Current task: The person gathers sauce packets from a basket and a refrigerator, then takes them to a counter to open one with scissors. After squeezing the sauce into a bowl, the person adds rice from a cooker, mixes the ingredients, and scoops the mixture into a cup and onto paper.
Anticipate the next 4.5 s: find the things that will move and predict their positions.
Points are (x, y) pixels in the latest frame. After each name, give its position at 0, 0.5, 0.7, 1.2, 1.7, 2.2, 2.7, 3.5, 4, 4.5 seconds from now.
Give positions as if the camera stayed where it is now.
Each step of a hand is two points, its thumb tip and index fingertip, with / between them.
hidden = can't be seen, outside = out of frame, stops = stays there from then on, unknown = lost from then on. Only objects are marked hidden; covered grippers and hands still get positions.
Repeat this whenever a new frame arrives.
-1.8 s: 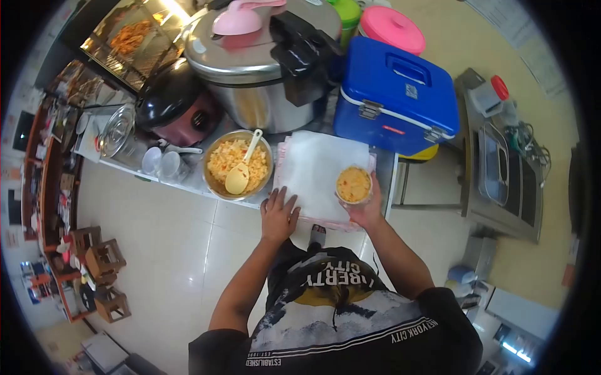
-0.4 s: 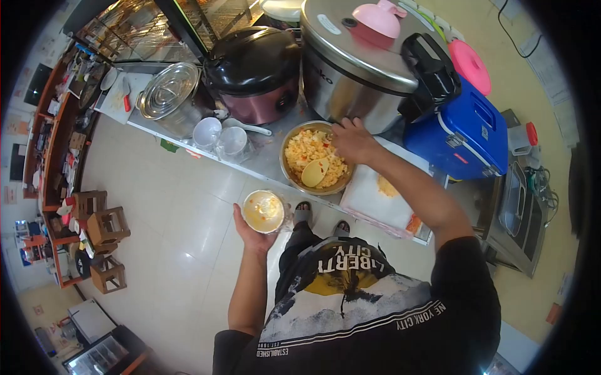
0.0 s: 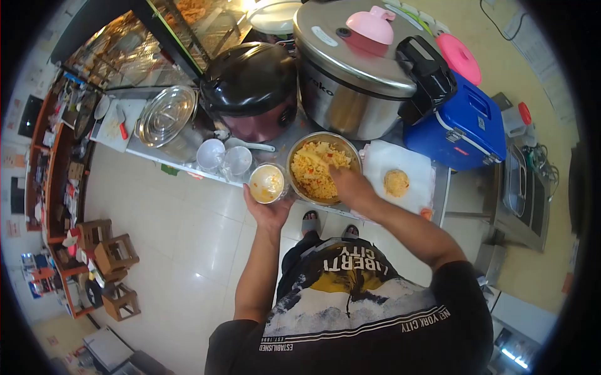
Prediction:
small plastic cup: (268, 184) (278, 182) (267, 186) (318, 159) (274, 192) (283, 188) (316, 165) (286, 188) (294, 193) (314, 169)
cream rice paddle: (319, 164) (317, 182) (324, 174) (326, 165) (332, 175) (324, 186) (324, 165) (331, 188) (324, 182) (325, 163)
left hand: (244, 186)/(269, 169) (254, 180)/(282, 168) (244, 179)/(268, 168) (294, 142)/(324, 143) (250, 188)/(278, 178) (256, 182)/(282, 173) (295, 150)/(316, 152) (256, 181)/(288, 173) (263, 181)/(297, 176) (287, 153)/(317, 152)
right hand: (340, 179)/(337, 174) (337, 193)/(333, 192) (348, 183)/(344, 182) (358, 195)/(349, 175) (358, 194)/(355, 186) (343, 192)/(343, 195) (350, 203)/(343, 182) (356, 202)/(355, 201) (342, 190)/(342, 192) (351, 200)/(346, 187)

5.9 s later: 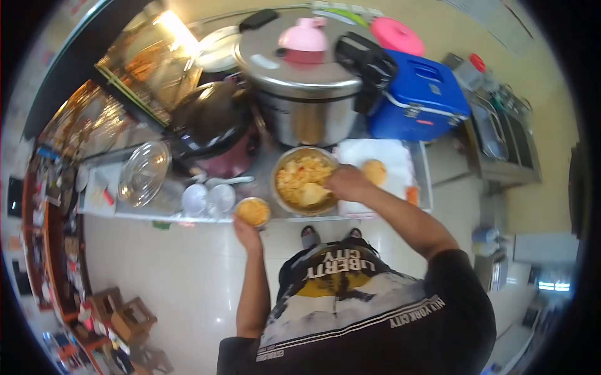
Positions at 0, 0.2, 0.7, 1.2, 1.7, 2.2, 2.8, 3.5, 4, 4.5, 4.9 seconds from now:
white wrapping paper: (375, 172) (375, 172) (375, 172) (375, 174) (380, 173) (377, 182) (378, 176) (389, 190) (381, 189) (383, 191) (387, 189)
left hand: (233, 215)/(244, 212) (233, 208)/(241, 210) (363, 209)/(363, 201) (362, 204)/(362, 199) (365, 201)/(368, 194) (358, 188)/(351, 192) (393, 205)/(391, 187) (388, 199)/(382, 183) (373, 189)/(373, 184) (375, 193)/(373, 185) (393, 200)/(376, 188)
right hand: (329, 189)/(332, 187) (345, 180)/(344, 173) (414, 190)/(412, 181) (398, 203)/(399, 198) (413, 203)/(410, 195) (410, 184)/(412, 187) (383, 169)/(381, 163) (411, 204)/(406, 191) (399, 197)/(400, 190) (405, 185)/(405, 182) (405, 200)/(404, 193)

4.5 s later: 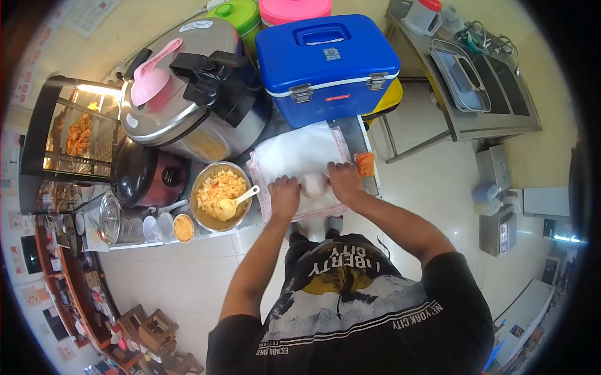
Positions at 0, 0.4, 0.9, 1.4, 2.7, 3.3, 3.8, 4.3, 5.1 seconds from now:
small plastic cup: (184, 228) (184, 228) (184, 228) (184, 228) (179, 238) (309, 173) (319, 165) (188, 236) (184, 223)
white wrapping paper: (315, 185) (317, 183) (306, 171) (314, 169) (292, 55) stops
white wrapping paper: (296, 153) (296, 153) (296, 153) (296, 153) (296, 153) (296, 153) (296, 153) (296, 153) (296, 174)
left hand: (299, 192)/(296, 183) (318, 198)/(299, 187) (300, 164)/(309, 164) (322, 188)/(302, 160) (191, 235)/(160, 241) (290, 209)/(281, 195) (288, 212)/(282, 202) (178, 240)/(185, 234) (298, 205)/(293, 196)
right hand: (332, 177)/(334, 173) (333, 195)/(332, 187) (316, 185)/(316, 171) (306, 184)/(306, 167) (308, 120)/(305, 95) (303, 169)/(299, 161) (320, 150)/(310, 150) (287, 201)/(295, 198) (325, 194)/(329, 193)

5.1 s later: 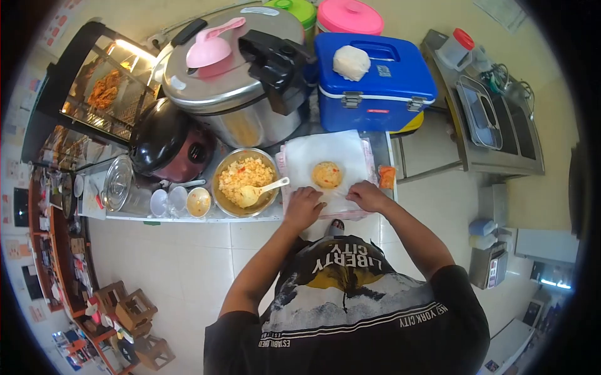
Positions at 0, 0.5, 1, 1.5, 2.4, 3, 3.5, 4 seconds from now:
white wrapping paper: (327, 173) (331, 172) (336, 179) (327, 174) (332, 203) (336, 186) (337, 189) (336, 182)
left hand: (324, 204)/(320, 193) (305, 204)/(308, 199) (303, 186)/(302, 196) (335, 216)/(333, 194) (330, 207)/(323, 190) (319, 186)/(318, 176) (322, 197)/(319, 189) (332, 180)/(326, 189)
right hand: (348, 198)/(352, 197) (358, 201)/(360, 192) (371, 185)/(372, 187) (344, 168)/(340, 154) (349, 208)/(345, 195) (352, 189)/(356, 178) (350, 190)/(353, 186) (344, 191)/(345, 186)

